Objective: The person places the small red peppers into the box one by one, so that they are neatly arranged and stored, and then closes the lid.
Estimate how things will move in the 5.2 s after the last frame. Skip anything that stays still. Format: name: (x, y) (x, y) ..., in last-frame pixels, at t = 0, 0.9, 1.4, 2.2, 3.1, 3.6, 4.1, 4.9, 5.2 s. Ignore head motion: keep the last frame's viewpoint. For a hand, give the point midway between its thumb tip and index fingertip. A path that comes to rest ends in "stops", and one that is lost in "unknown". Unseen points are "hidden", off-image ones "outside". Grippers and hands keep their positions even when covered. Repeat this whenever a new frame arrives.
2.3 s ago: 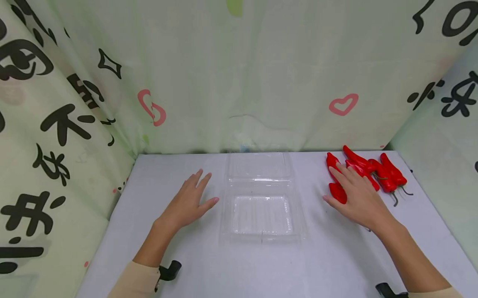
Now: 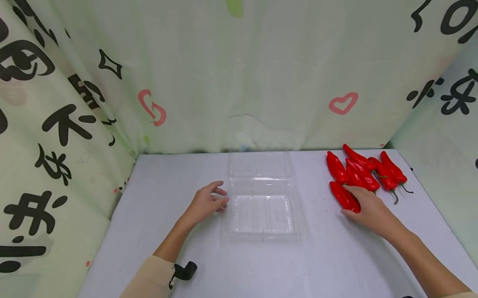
small red pepper: (344, 197) (341, 199) (341, 199) (341, 197) (339, 189) (334, 185) (326, 181) (303, 181) (294, 182)
right hand: (346, 202) (343, 203) (344, 204) (348, 203) (345, 193) (340, 189) (334, 185) (311, 185) (303, 185)

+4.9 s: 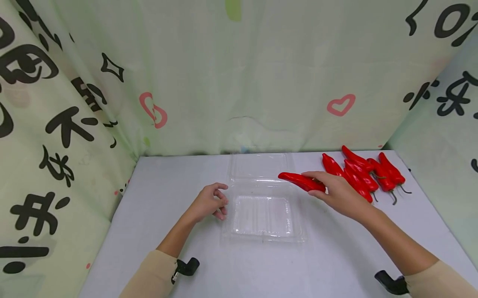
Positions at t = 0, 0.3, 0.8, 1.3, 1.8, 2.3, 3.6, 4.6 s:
small red pepper: (302, 181) (294, 182) (278, 183) (267, 184) (260, 192) (259, 197) stops
right hand: (311, 186) (303, 186) (287, 187) (277, 186) (272, 194) stops

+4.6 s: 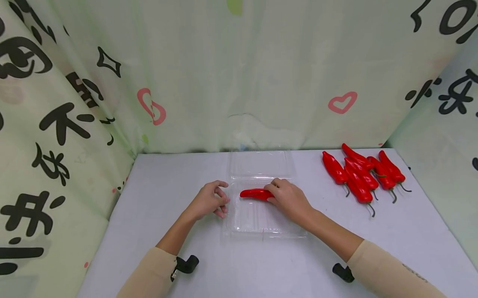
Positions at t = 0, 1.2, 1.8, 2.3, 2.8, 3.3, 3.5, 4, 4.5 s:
right hand: (272, 195) (272, 194) (271, 195) (277, 193) (294, 185) (316, 178) (323, 176) (332, 169) (335, 165)

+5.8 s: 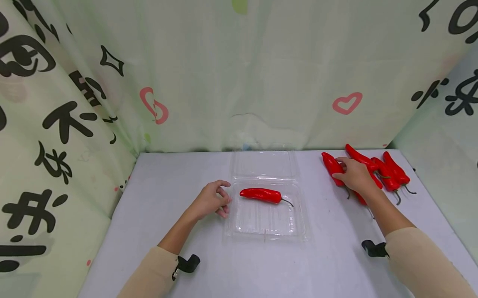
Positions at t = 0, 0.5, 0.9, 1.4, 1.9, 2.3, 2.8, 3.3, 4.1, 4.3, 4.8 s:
small red pepper: (334, 169) (334, 169) (333, 168) (333, 169) (332, 168) (333, 168) (334, 169) (337, 169) (330, 169) (325, 168) (315, 168)
right hand: (339, 168) (339, 169) (338, 170) (338, 171) (338, 172) (339, 172) (341, 172) (343, 173) (337, 173) (332, 172) (323, 172)

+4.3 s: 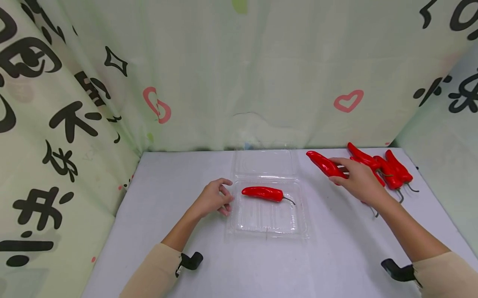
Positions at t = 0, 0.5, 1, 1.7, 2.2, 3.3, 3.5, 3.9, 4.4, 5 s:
small red pepper: (326, 166) (316, 166) (301, 171) (281, 181) (269, 189) (262, 201) stops
right hand: (333, 170) (325, 170) (311, 175) (290, 185) (280, 191) (275, 203) stops

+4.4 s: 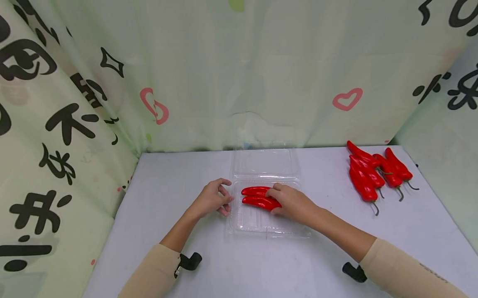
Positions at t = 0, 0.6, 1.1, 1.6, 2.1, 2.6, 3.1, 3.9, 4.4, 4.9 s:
right hand: (274, 205) (274, 205) (274, 205) (275, 204) (281, 199) (299, 191) (324, 186) (355, 180) (364, 182) (368, 184)

